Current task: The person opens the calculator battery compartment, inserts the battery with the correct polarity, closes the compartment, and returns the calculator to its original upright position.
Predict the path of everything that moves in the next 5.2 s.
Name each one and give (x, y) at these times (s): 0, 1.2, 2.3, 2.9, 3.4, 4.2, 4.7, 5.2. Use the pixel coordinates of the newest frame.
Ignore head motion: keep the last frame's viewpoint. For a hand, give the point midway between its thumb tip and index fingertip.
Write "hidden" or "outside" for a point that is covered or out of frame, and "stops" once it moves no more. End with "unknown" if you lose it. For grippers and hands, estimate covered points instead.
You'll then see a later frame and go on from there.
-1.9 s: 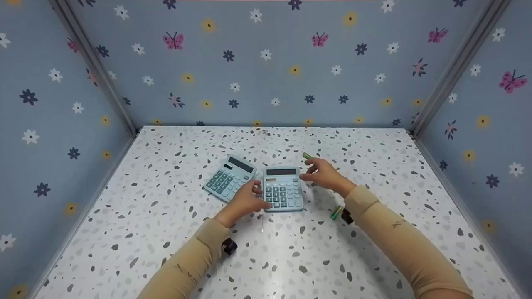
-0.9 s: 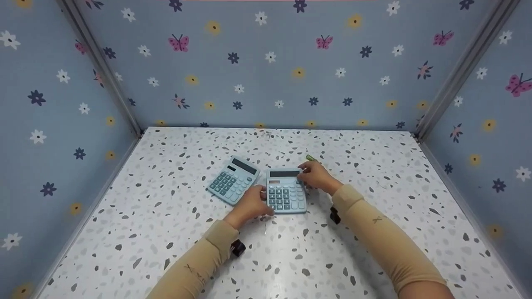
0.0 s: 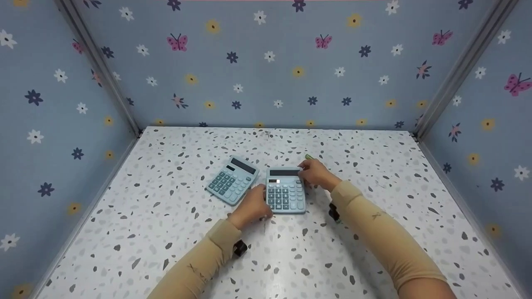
light blue calculator: (286, 190) (285, 181) (292, 182) (293, 187) stops
left hand: (264, 198) (265, 185) (270, 185) (270, 188) stops
right hand: (293, 168) (297, 161) (306, 164) (308, 169) (309, 171) (313, 172) stops

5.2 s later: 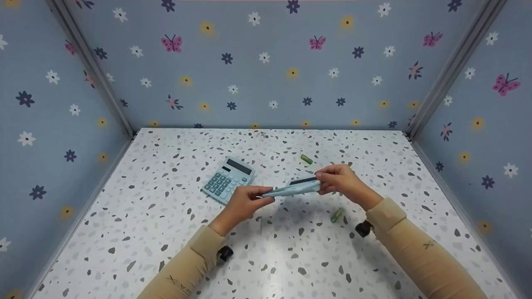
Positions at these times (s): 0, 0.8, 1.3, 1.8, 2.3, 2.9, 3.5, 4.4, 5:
left hand: (269, 191) (263, 181) (262, 178) (264, 178) (266, 179) (270, 184) stops
right hand: (309, 172) (307, 174) (308, 170) (308, 164) (304, 167) (304, 169) (304, 169) (296, 175) (295, 178)

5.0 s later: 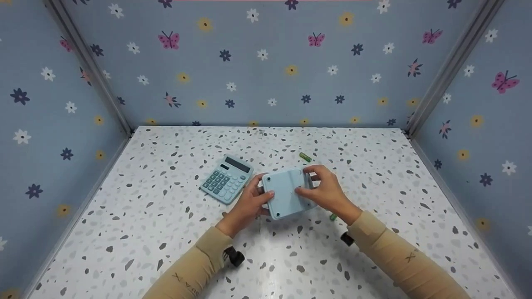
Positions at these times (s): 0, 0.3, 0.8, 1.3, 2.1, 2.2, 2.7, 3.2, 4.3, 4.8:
light blue battery cover: (301, 185) (301, 185) (301, 184) (301, 184) (299, 184) (299, 183) (300, 183) (301, 183) (314, 166) (321, 163)
right hand: (294, 176) (294, 176) (292, 176) (291, 178) (291, 180) (292, 181) (293, 181) (293, 180) (306, 163) (313, 159)

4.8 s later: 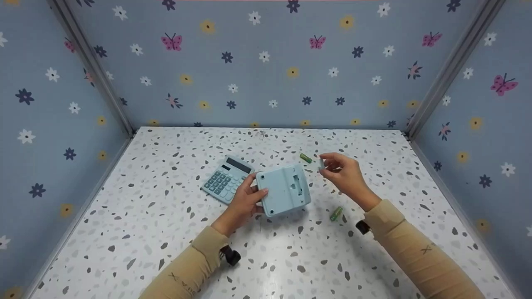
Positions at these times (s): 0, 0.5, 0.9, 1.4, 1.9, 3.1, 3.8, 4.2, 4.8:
light blue battery cover: (322, 164) (331, 163) (336, 163) (343, 163) (349, 166) (353, 177) (353, 183) stops
right hand: (314, 160) (323, 159) (328, 158) (335, 158) (341, 161) (345, 174) (347, 180) stops

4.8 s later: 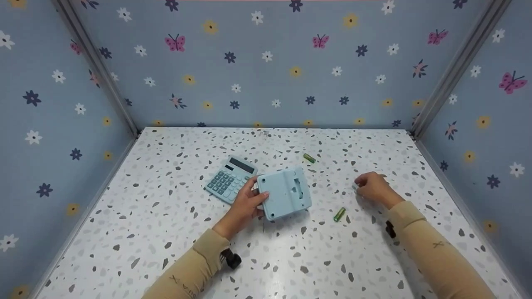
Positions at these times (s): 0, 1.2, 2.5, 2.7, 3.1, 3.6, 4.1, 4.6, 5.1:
green battery: (339, 214) (339, 214) (339, 214) (339, 214) (339, 214) (339, 214) (338, 215) (337, 210) (334, 196)
right hand: (350, 183) (350, 183) (342, 189) (339, 192) (335, 203) (333, 209) (333, 212) (332, 207) (328, 194)

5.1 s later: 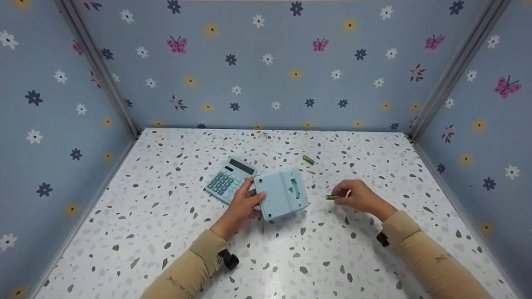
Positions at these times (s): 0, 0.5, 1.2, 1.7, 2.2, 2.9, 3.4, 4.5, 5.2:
green battery: (333, 198) (328, 190) (320, 187) (321, 188) (322, 187) (317, 187) (315, 187) (310, 185) (306, 186)
right hand: (327, 196) (321, 188) (312, 186) (313, 186) (312, 185) (308, 182) (309, 180) (304, 179) (301, 178)

